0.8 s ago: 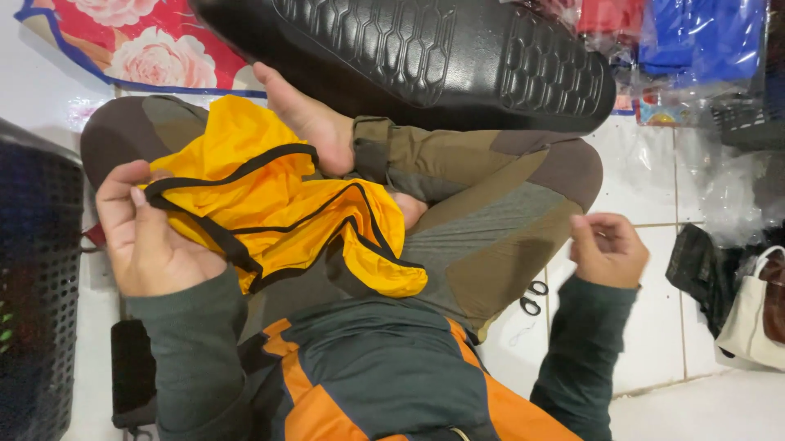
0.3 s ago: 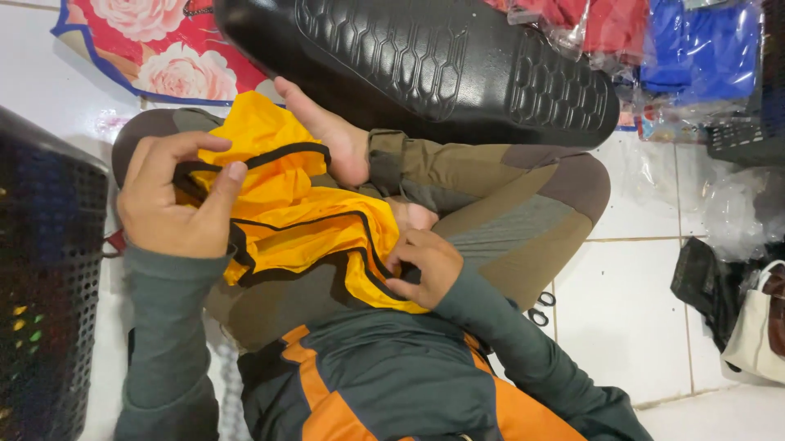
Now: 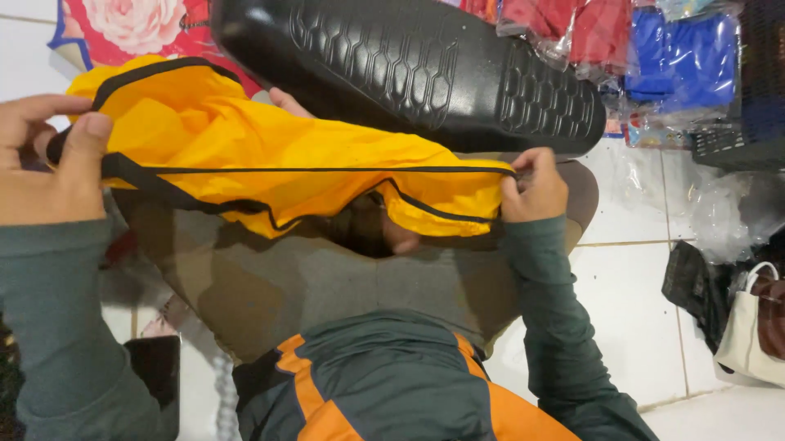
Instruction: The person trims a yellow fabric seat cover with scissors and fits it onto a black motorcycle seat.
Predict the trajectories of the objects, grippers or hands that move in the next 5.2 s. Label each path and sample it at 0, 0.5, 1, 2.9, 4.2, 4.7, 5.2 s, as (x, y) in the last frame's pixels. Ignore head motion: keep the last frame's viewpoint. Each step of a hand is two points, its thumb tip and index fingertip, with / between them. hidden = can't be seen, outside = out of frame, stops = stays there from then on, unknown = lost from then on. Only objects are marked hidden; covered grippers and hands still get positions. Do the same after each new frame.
yellow fabric seat cover with black trim: (294, 159) (342, 129) (439, 128) (415, 77) (386, 84) (390, 81) (405, 106)
left hand: (94, 123)/(76, 103) (134, 129)/(81, 89) (325, 205)/(312, 139) (74, 60)/(100, 23) (181, 135)/(159, 84) (492, 201)/(491, 172) (481, 202)/(482, 193)
right hand: (514, 180)/(520, 167) (588, 141)/(608, 136) (609, 90)/(631, 71) outside/(758, 19) (607, 148)/(618, 134) (523, 196)/(520, 189) (530, 187)/(528, 182)

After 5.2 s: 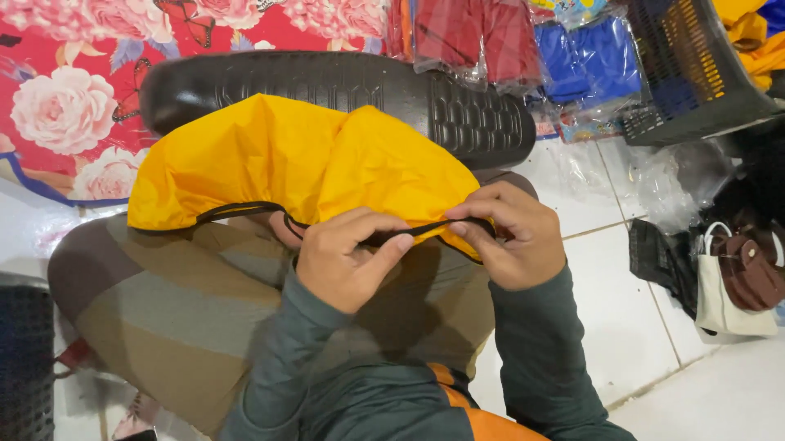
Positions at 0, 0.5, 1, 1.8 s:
yellow fabric seat cover with black trim: (313, 165) (314, 166) (312, 171) (320, 198)
left hand: (409, 240)/(407, 232) (382, 231)/(397, 227) (374, 233)/(384, 227) (353, 274)/(378, 263)
right hand: (452, 216)/(448, 213) (458, 239)/(466, 241) (448, 252)/(456, 249) (486, 240)/(477, 232)

